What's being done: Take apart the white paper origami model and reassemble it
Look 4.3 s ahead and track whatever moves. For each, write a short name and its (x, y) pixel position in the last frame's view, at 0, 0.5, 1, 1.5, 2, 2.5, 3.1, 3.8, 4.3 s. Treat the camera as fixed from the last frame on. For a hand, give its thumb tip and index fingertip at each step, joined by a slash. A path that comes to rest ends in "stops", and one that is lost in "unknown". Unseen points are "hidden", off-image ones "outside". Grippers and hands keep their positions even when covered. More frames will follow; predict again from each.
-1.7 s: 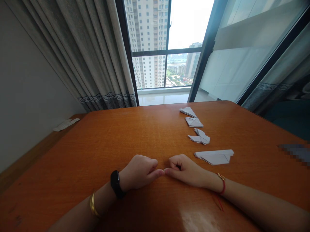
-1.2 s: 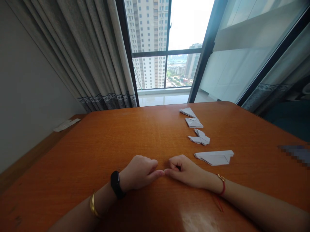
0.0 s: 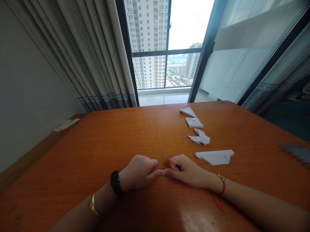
long folded white paper piece: (215, 157) (215, 157) (215, 157) (215, 157) (215, 157) (215, 157) (215, 157) (201, 147) (169, 141)
left hand: (163, 171)/(151, 174) (163, 172)/(151, 174) (163, 172)/(151, 174) (163, 172)/(151, 174) (164, 172)/(151, 173) (163, 172)/(151, 174) (162, 170)/(151, 173) (163, 169)/(151, 172) (171, 159)/(169, 142)
right hand: (165, 171)/(179, 173) (166, 171)/(180, 173) (166, 171)/(180, 173) (165, 172)/(179, 173) (165, 172)/(179, 173) (166, 171)/(181, 173) (175, 161)/(187, 162) (203, 151)/(203, 150) (184, 114)/(186, 112)

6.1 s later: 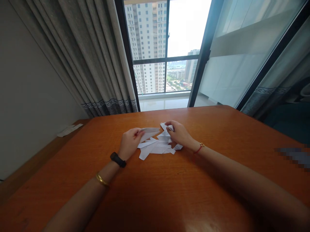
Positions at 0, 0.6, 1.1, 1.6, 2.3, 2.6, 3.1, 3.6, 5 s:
long folded white paper piece: (159, 149) (168, 152) (158, 139) (157, 134) (163, 136) (158, 140) (142, 131) (116, 127) (109, 131)
square folded white paper piece: (166, 128) (140, 131) (134, 138) (142, 151) (142, 151) (167, 148) (164, 145) stops
left hand: (146, 132)/(145, 135) (168, 155)/(154, 130) (143, 144)/(140, 135) (126, 124)/(123, 124) (162, 144)/(164, 132) (156, 146)/(158, 135) (147, 140)/(145, 131) (127, 129)/(122, 121) (134, 136)/(136, 141)
right hand: (167, 129)/(164, 125) (154, 128)/(152, 126) (165, 141)/(165, 132) (162, 149)/(162, 134) (162, 152)/(161, 139) (162, 158)/(162, 144) (149, 137)/(150, 125) (188, 152)/(186, 144) (180, 149)/(177, 144)

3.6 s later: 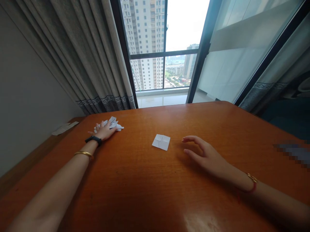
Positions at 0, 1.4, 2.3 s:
long folded white paper piece: (111, 125) (103, 129) (103, 129)
left hand: (123, 127)/(118, 119) (130, 134)/(132, 139) (140, 147)/(141, 147)
right hand: (186, 150)/(184, 141) (177, 147)/(175, 141) (181, 147)/(190, 156)

